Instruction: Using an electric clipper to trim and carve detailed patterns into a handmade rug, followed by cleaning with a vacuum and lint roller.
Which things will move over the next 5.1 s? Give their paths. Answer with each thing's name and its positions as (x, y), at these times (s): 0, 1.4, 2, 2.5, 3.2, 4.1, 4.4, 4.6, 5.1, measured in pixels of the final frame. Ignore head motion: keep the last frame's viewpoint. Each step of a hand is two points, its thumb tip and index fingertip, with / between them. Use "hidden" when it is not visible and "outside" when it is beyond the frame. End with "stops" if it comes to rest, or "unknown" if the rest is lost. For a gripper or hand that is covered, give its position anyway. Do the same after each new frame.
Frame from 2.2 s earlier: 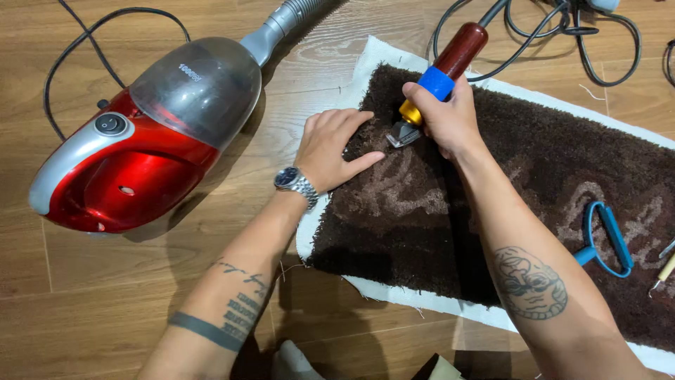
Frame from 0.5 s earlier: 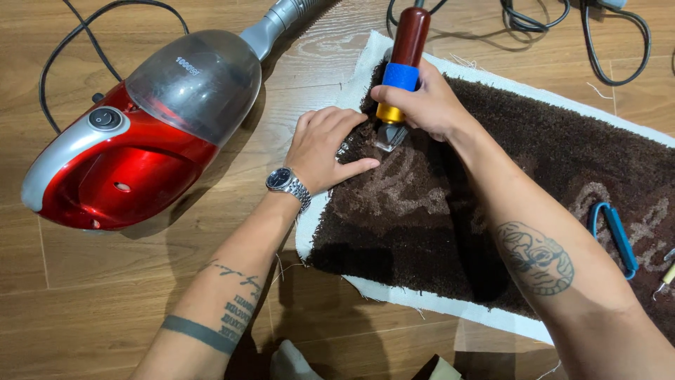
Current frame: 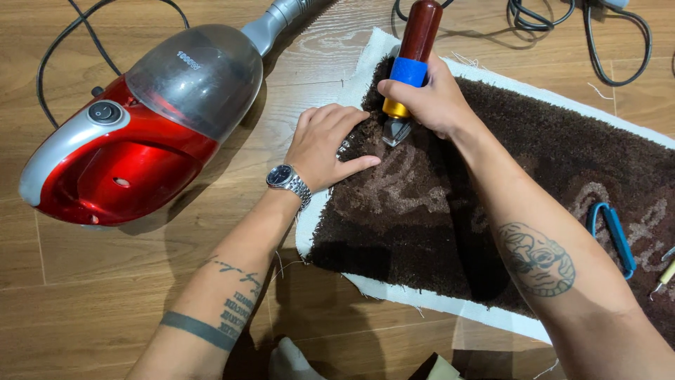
maroon electric clipper with blue grip: (409, 69) (386, 84) (421, 59) (533, 93) (516, 120) (476, 103) (467, 101) (458, 100) (445, 99)
left hand: (378, 162)/(367, 115) (359, 156)/(355, 124) (359, 154)/(359, 122) (388, 144)/(378, 103) (398, 110)/(390, 96) (365, 159)/(354, 123) stops
right hand: (384, 90)/(395, 65) (367, 109)/(369, 88) (402, 89)/(402, 66) (518, 84)/(514, 86) (507, 112)/(500, 117) (445, 101)/(468, 97) (432, 104)/(455, 99) (425, 108)/(447, 96) (413, 107)/(430, 93)

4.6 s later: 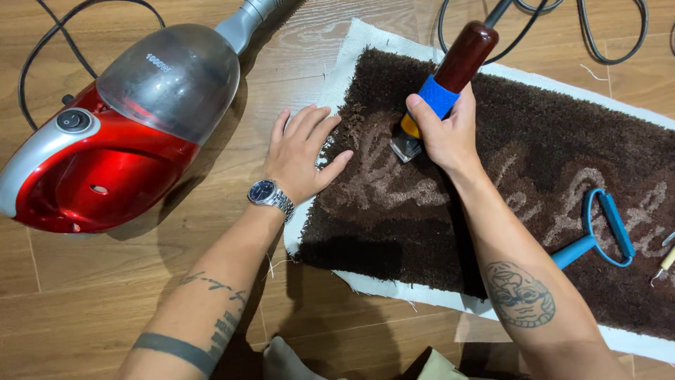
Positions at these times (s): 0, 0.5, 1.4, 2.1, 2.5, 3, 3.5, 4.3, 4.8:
maroon electric clipper with blue grip: (442, 93) (429, 92) (420, 95) (417, 104) (421, 107) (413, 113) (416, 118) (413, 118) (484, 99)
left hand: (351, 155)/(338, 119) (349, 154)/(338, 118) (347, 152)/(335, 117) (349, 156)/(337, 121) (349, 155)/(337, 120) (348, 156)/(336, 121) (347, 155)/(337, 122) (349, 155)/(337, 121) (388, 176)/(376, 121)
right hand: (408, 102)/(430, 89) (396, 102)/(413, 87) (394, 106)/(407, 94) (386, 114)/(403, 99) (391, 114)/(405, 95) (384, 125)/(398, 109) (383, 128)/(401, 113) (382, 120)/(399, 114) (478, 84)/(478, 99)

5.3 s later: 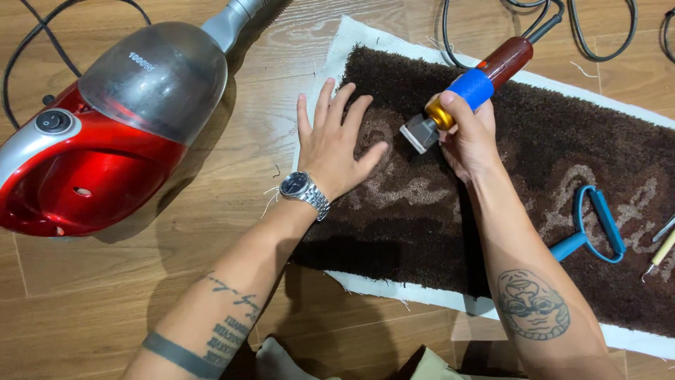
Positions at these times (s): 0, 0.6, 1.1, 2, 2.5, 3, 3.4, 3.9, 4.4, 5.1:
maroon electric clipper with blue grip: (470, 91) (433, 80) (431, 67) (404, 79) (401, 85) (409, 82) (405, 89) (405, 93) (412, 91) (412, 99)
left hand: (382, 141)/(368, 100) (331, 148)/(323, 112) (332, 148)/(325, 117) stops
right hand: (444, 92)/(456, 90) (412, 109)/(420, 76) (434, 78)/(412, 69) (402, 96)/(387, 66) (400, 100)/(384, 74) (406, 97)/(396, 69) (400, 105)/(390, 86) (403, 107)/(396, 89) (408, 103)/(406, 84) (408, 112)/(408, 96)

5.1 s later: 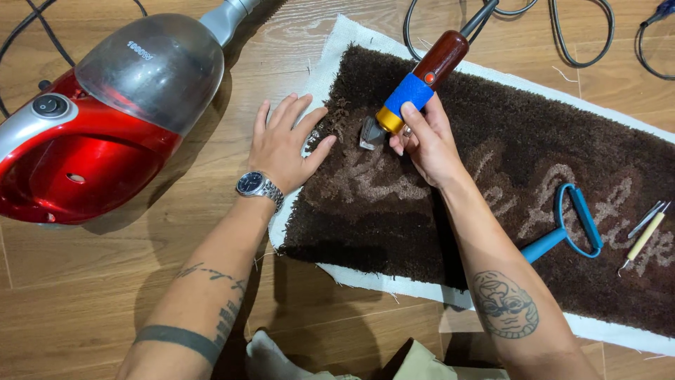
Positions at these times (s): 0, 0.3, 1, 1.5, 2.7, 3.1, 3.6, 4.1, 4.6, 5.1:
maroon electric clipper with blue grip: (412, 93) (413, 98) (415, 101) (417, 108) (415, 120) (422, 124) (415, 133) (418, 138) (415, 142) (410, 144)
right hand: (408, 105)/(408, 90) (409, 106)/(408, 91) (410, 113)/(412, 97) (413, 115)/(413, 102) (407, 126)/(412, 114) (412, 131)/(426, 114) (405, 141)/(422, 123) (408, 142)/(427, 126) (403, 145)/(438, 130) (396, 147)/(426, 129)

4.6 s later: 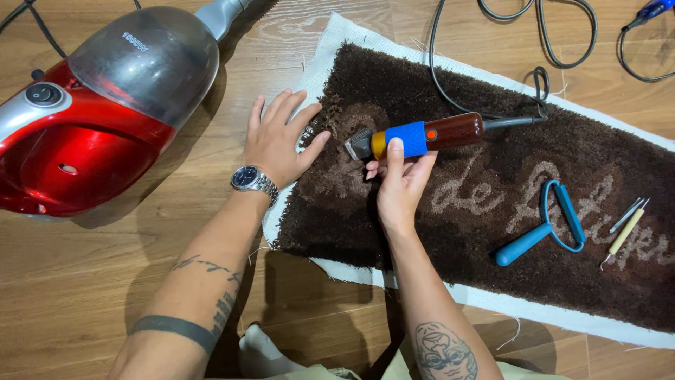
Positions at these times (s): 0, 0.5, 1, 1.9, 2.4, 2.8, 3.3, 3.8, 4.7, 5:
maroon electric clipper with blue grip: (410, 138) (405, 140) (411, 144) (403, 139) (442, 136) (458, 90) (448, 75) (403, 65) (378, 69) (376, 72)
left hand: (326, 136)/(319, 109) (326, 135)/(318, 109) (326, 136)/(319, 109) (326, 135)/(318, 108) (328, 135)/(320, 108) (322, 131)/(319, 102) (378, 194)/(370, 158) (304, 130)/(310, 96) (303, 129)/(311, 101) unknown
right hand: (398, 141)/(433, 127) (392, 143)/(420, 126) (396, 147)/(434, 134) (390, 142)/(421, 128) (441, 122)/(444, 124) (449, 76)/(454, 86) (431, 74)/(447, 72) (385, 81)/(394, 39) (367, 98)/(366, 47) (366, 100)/(363, 51)

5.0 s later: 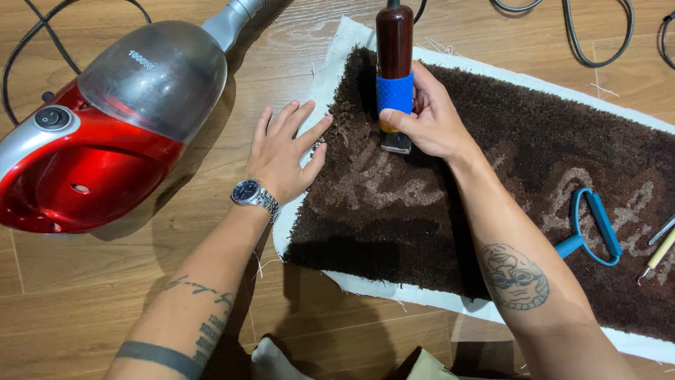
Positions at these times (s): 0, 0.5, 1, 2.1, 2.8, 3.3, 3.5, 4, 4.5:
maroon electric clipper with blue grip: (394, 89) (397, 94) (413, 91) (426, 98) (417, 109) (427, 108) (423, 115) (421, 122) (419, 132)
right hand: (384, 117)/(381, 68) (380, 115)/(387, 68) (394, 112)/(407, 67) (402, 110)/(430, 76) (393, 122)/(421, 87) (403, 115)/(432, 86) (397, 124)/(426, 94) (395, 129)/(428, 105) (393, 133)/(427, 115)

